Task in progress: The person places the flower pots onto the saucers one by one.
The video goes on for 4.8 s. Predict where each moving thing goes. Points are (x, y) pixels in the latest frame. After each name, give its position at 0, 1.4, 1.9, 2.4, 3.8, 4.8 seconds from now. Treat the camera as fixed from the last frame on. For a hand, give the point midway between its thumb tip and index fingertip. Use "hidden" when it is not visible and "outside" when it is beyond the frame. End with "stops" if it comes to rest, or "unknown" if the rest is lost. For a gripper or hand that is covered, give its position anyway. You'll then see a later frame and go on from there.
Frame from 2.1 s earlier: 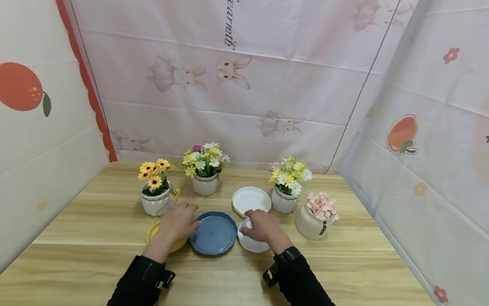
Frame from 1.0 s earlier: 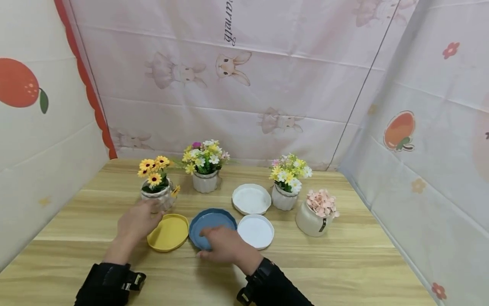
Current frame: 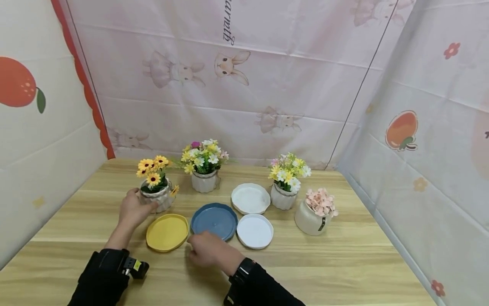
yellow saucer: (167, 232) (166, 232) (166, 231) (166, 230) (156, 230) (156, 230)
left hand: (143, 195) (149, 189) (148, 189) (149, 189) (150, 189) (145, 181)
right hand: (189, 253) (181, 235) (182, 236) (184, 233) (175, 231) (174, 232)

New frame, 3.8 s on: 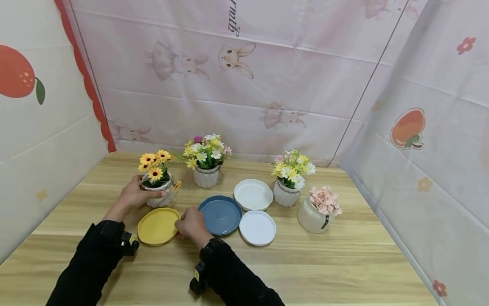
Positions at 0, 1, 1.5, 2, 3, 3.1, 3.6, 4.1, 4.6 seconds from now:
white pot of sunflowers: (157, 181) (155, 174) (155, 182) (157, 195) (158, 210) (158, 211) (154, 211) (147, 209) (142, 207)
yellow saucer: (159, 226) (158, 227) (159, 227) (158, 229) (161, 234) (161, 234) (157, 235) (151, 232) (147, 232)
left hand: (152, 184) (147, 176) (149, 184) (151, 195) (150, 209) (150, 210) (148, 210) (140, 209) (134, 208)
right hand: (177, 227) (176, 228) (178, 227) (177, 225) (178, 227) (177, 227) (175, 227) (169, 229) (166, 229)

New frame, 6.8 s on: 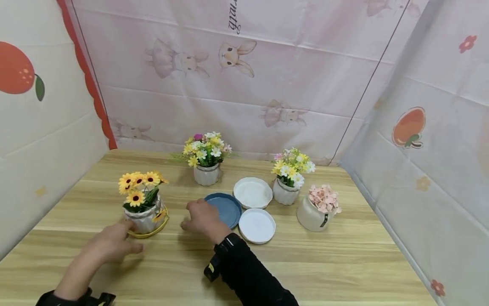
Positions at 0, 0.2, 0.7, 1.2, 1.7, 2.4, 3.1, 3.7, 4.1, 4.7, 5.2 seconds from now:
left hand: (140, 236) (147, 238) (165, 234) (178, 220) (186, 204) (191, 192) (193, 185) (194, 178) (198, 173) (202, 166) (204, 166)
right hand: (182, 216) (188, 215) (198, 212) (214, 211) (226, 208) (232, 208) (237, 210) stops

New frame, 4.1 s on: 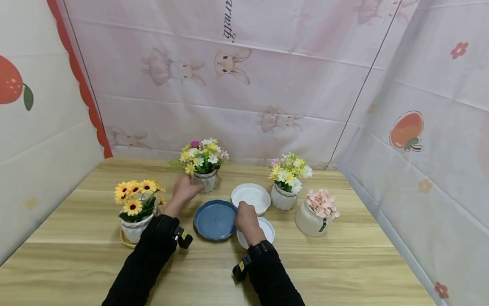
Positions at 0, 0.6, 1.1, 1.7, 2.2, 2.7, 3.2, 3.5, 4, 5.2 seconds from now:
blue saucer: (215, 220) (216, 220) (217, 220) (216, 220) (212, 218) (201, 222) (198, 222) stops
left hand: (195, 179) (200, 172) (201, 172) (200, 172) (200, 173) (200, 173) (200, 173) (199, 173) (198, 168) (200, 176)
right hand: (235, 216) (235, 216) (236, 214) (237, 218) (231, 212) (218, 218) (215, 221) stops

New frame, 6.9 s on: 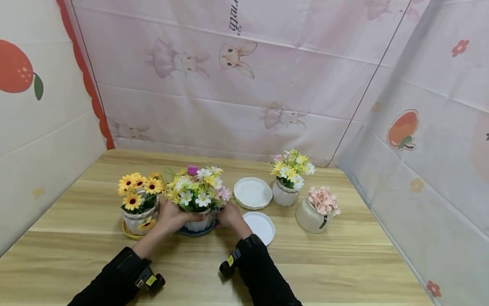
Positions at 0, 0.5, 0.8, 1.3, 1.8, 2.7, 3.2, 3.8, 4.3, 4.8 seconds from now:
blue saucer: (196, 229) (197, 229) (197, 228) (198, 223) (196, 216) (196, 212) (196, 210) stops
white pot of mixed flowers with a purple bloom: (197, 200) (198, 199) (197, 198) (197, 193) (195, 187) (194, 183) stops
left hand: (197, 200) (195, 204) (196, 205) (194, 199) (191, 194) (190, 189) (190, 189) (190, 188) (187, 195) (188, 207)
right hand: (215, 213) (216, 221) (216, 218) (213, 209) (210, 209) (208, 203) (208, 200) (208, 199) (205, 203) (207, 209)

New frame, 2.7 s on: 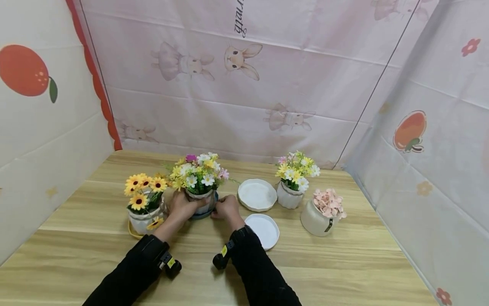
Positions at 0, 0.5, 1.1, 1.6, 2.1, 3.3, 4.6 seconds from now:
left hand: (195, 190) (195, 189) (195, 189) (192, 196) (192, 207) (210, 224) (238, 213)
right hand: (212, 204) (213, 201) (212, 200) (210, 204) (212, 210) (229, 211) (272, 209)

